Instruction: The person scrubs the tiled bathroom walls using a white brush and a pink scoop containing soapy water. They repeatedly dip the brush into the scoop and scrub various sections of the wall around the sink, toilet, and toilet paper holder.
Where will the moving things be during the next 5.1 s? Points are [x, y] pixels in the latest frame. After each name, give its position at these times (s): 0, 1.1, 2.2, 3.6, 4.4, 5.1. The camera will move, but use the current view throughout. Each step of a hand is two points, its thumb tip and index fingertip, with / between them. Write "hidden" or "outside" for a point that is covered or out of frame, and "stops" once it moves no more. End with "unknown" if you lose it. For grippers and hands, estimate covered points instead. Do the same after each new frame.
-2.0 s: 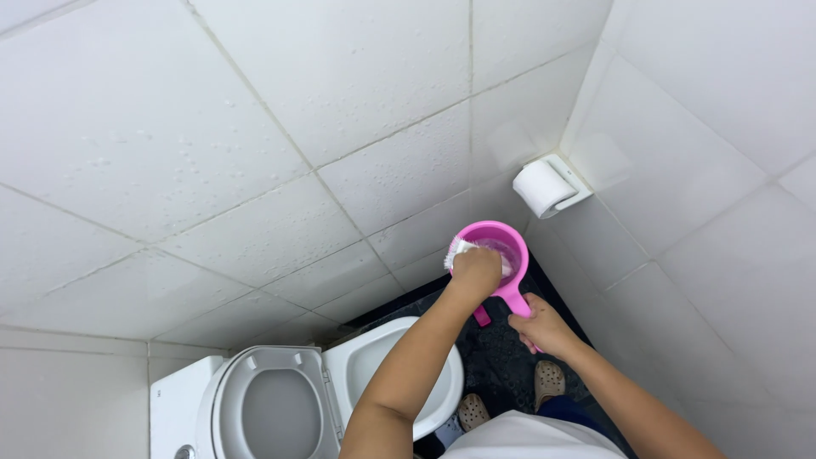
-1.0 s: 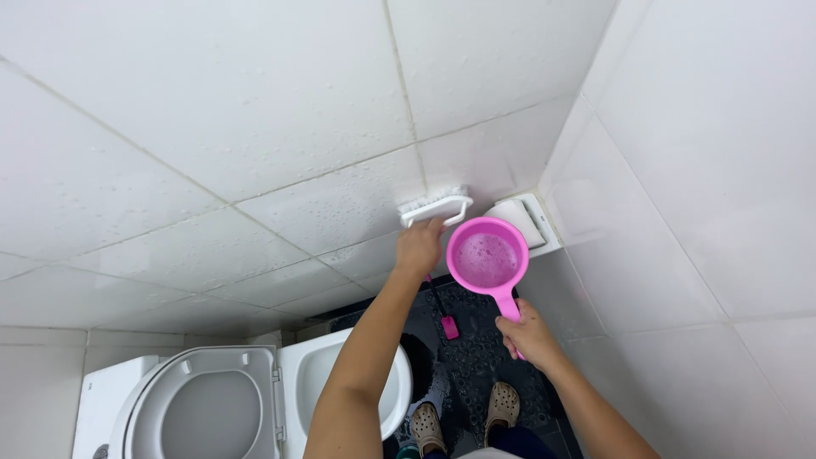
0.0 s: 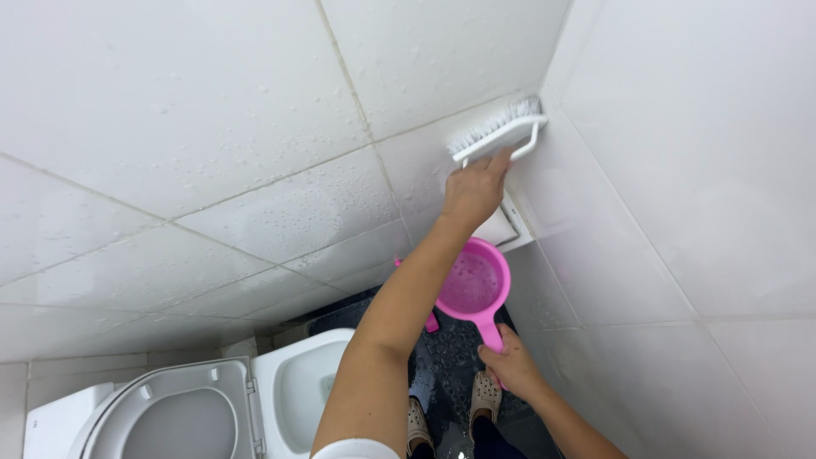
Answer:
white scrub brush: [500, 134] [387, 237] [269, 281] [286, 264] [304, 258] [375, 234]
pink plastic scoop: [472, 282] [449, 306] [346, 321] [388, 317] [394, 307] [443, 291]
left hand: [507, 166]/[507, 152] [395, 259]/[397, 254] [277, 294]/[279, 288] [295, 285]/[292, 278] [309, 276]/[307, 268] [383, 245]/[382, 237]
right hand: [480, 348]/[484, 339] [450, 361]/[455, 357] [363, 380]/[370, 374] [411, 363]/[412, 355] [411, 342]/[412, 336] [455, 323]/[457, 319]

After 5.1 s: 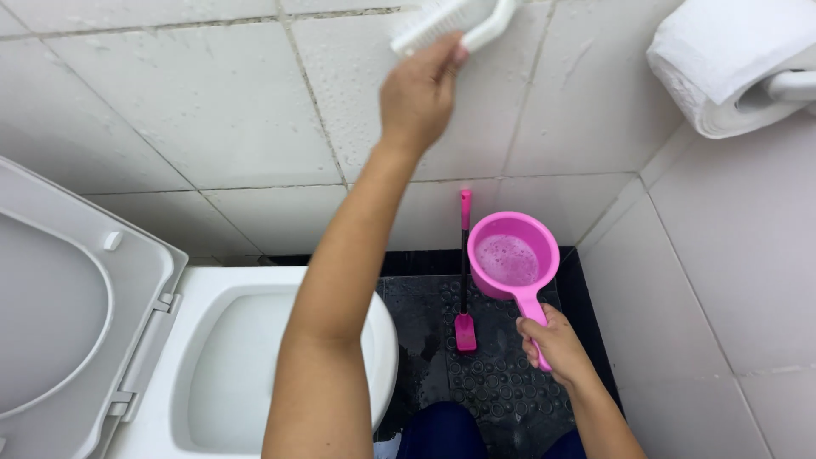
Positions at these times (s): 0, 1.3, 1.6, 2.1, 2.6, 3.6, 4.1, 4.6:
white scrub brush: [453, 19] [597, 150] [562, 172] [418, 177] [251, 96] [200, 133] [300, 131] [259, 191]
pink plastic scoop: [513, 258] [569, 265] [559, 265] [472, 254] [417, 246] [334, 227] [364, 231] [403, 243]
left hand: [459, 52]/[462, 41] [595, 176]/[602, 165] [555, 195]/[562, 191] [416, 195]/[417, 194] [242, 112]/[264, 114] [196, 154]/[218, 156] [295, 159]/[302, 154] [250, 211]/[269, 206]
right hand: [518, 321]/[523, 318] [553, 320]/[560, 319] [544, 320]/[551, 322] [478, 316]/[482, 310] [429, 305]/[434, 299] [358, 274]/[365, 270] [383, 279]/[390, 275] [420, 296]/[425, 293]

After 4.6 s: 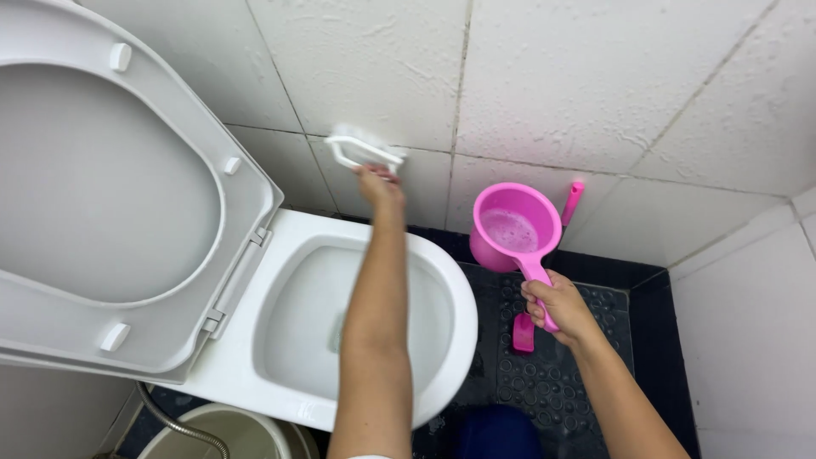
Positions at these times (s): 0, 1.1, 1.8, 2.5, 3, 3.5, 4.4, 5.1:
white scrub brush: [366, 152] [611, 228] [629, 233] [561, 187] [612, 170] outside hidden hidden
pink plastic scoop: [516, 228] [657, 302] [645, 311] [600, 280] [683, 277] outside hidden hidden
left hand: [353, 169]/[372, 168] [613, 245]/[601, 244] [628, 256]/[625, 254] [558, 209]/[554, 213] [600, 178]/[585, 174] outside unknown
right hand: [525, 286]/[530, 284] [627, 345]/[635, 348] [616, 353]/[623, 357] [580, 334]/[586, 335] [667, 364]/[679, 372] outside unknown

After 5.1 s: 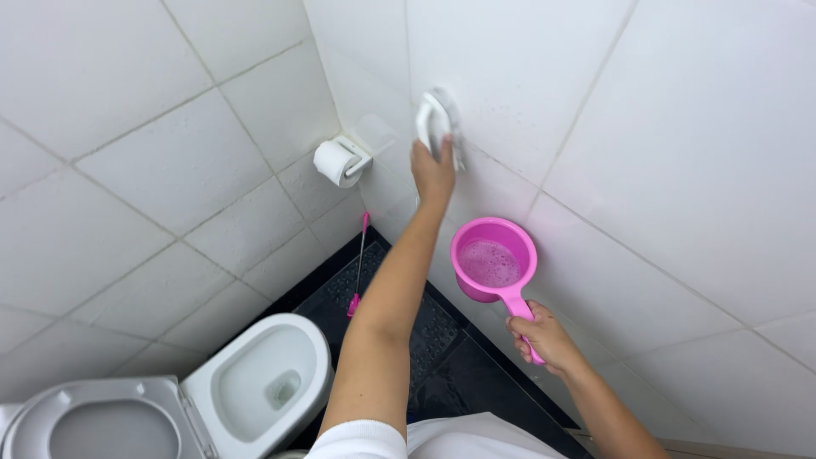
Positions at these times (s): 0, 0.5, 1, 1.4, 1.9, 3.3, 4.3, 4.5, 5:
white scrub brush: [437, 125] [406, 81] [479, 58] outside outside [598, 148] [645, 256] [580, 245] [631, 413]
pink plastic scoop: [493, 259] [450, 204] [437, 192] [450, 199] [494, 224] [592, 329] [591, 350] [601, 359] [628, 397]
left hand: [449, 136]/[432, 142] [413, 98]/[396, 94] [467, 85]/[452, 42] outside outside [575, 175]/[577, 131] [605, 257]/[627, 252] [557, 257]/[570, 249] [636, 407]/[621, 395]
right hand: [508, 320]/[513, 317] [452, 259]/[458, 259] [433, 245]/[439, 245] [442, 252]/[448, 250] [491, 289]/[495, 286] [584, 395]/[588, 393] [582, 422]/[587, 417] [600, 437]/[601, 423] outside

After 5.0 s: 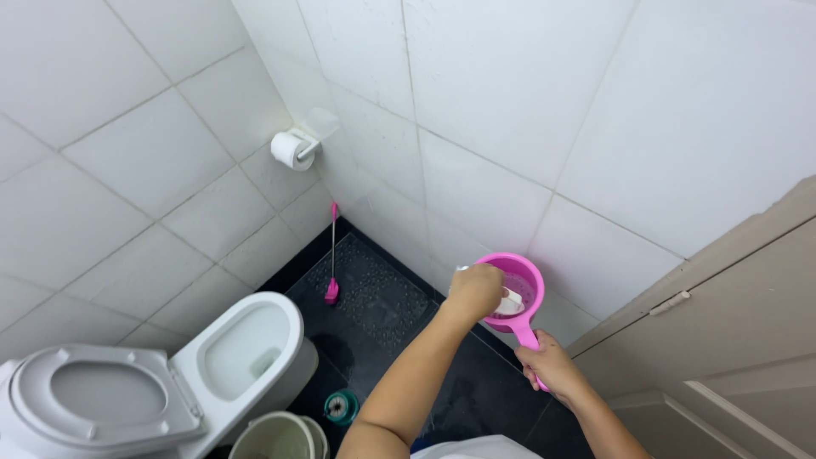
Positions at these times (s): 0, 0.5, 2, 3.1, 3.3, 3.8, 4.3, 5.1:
white scrub brush: [505, 298] [508, 273] [568, 65] [574, 191] [575, 94] [565, 133] [758, 92] [640, 120]
pink plastic scoop: [510, 292] [510, 302] [497, 227] [557, 270] [567, 290] [584, 304] [586, 297] [580, 321]
left hand: [506, 291]/[499, 287] [495, 265]/[492, 262] [548, 93]/[542, 110] [559, 215]/[553, 215] [556, 120]/[543, 137] [554, 155]/[546, 161] [731, 123]/[699, 127] [622, 153]/[603, 167]
right hand: [517, 351]/[519, 345] [528, 357]/[529, 351] [497, 289]/[501, 287] [558, 339]/[559, 336] [571, 360]/[571, 352] [591, 378]/[592, 371] [590, 375]/[592, 368] [582, 392]/[585, 388]

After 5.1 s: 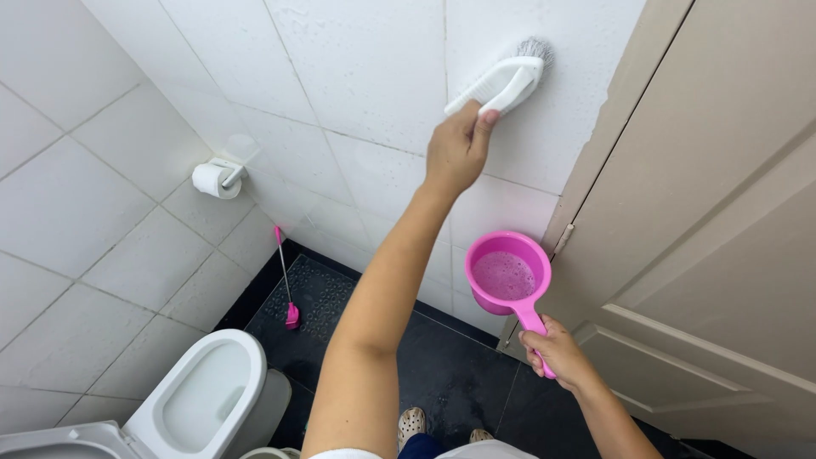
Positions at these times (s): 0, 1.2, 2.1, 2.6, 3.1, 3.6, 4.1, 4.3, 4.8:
white scrub brush: [502, 83] [442, 209] [399, 267] [411, 119] [364, 142] [356, 161] [351, 167] [302, 141] [322, 188]
pink plastic scoop: [507, 273] [510, 292] [421, 265] [434, 247] [458, 258] [428, 237] [395, 228] [390, 227] [373, 211]
left hand: [494, 112]/[486, 129] [444, 222]/[450, 228] [433, 272]/[432, 269] [402, 148]/[409, 148] [359, 162]/[372, 177] [347, 175]/[361, 182] [344, 177]/[357, 186] [299, 152]/[317, 160] [320, 191]/[333, 194]
right hand: [520, 334]/[524, 331] [529, 353]/[532, 347] [439, 318]/[441, 310] [437, 302]/[442, 296] [453, 316]/[460, 314] [432, 292]/[440, 291] [400, 280]/[408, 278] [396, 279]/[403, 276] [392, 251]/[398, 242]

